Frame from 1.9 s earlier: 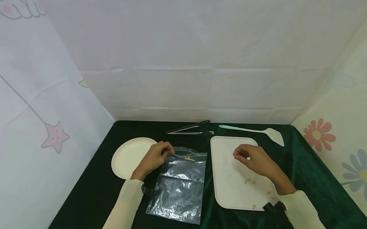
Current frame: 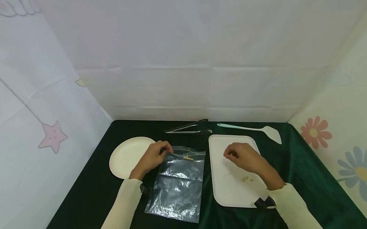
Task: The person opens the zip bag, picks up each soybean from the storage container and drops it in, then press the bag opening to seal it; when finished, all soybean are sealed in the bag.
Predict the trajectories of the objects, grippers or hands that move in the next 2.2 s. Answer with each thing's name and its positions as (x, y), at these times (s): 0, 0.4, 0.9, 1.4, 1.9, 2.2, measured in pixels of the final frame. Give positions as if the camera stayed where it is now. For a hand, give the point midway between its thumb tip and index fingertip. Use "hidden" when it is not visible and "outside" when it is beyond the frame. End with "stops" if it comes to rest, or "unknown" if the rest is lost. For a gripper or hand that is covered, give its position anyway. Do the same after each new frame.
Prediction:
soybean: (252, 180) (252, 180) (251, 179) (237, 158) (216, 144) (204, 143)
right hand: (221, 157) (241, 171) (247, 177) (234, 159) (212, 144) (200, 144)

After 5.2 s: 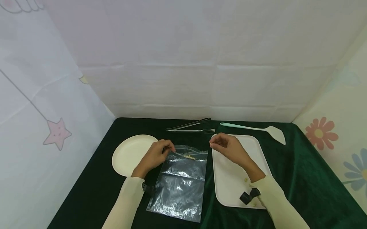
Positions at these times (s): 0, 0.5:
soybean: (210, 146) (191, 147)
right hand: (206, 145) (188, 146)

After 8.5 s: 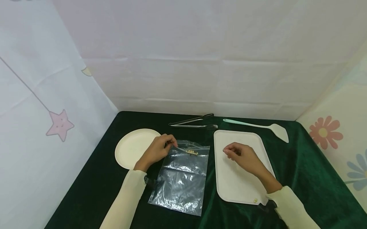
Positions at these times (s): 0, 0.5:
soybean: (224, 151) (198, 141)
right hand: (220, 152) (195, 142)

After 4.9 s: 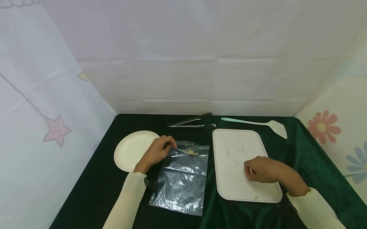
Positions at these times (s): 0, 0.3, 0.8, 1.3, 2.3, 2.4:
soybean: (256, 197) (256, 197) (254, 196) (252, 196) (215, 150) (210, 147)
right hand: (243, 177) (249, 191) (247, 197) (244, 192) (211, 151) (206, 147)

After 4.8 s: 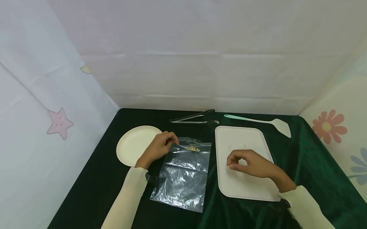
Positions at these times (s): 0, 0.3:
soybean: (228, 167) (215, 143)
right hand: (225, 166) (211, 144)

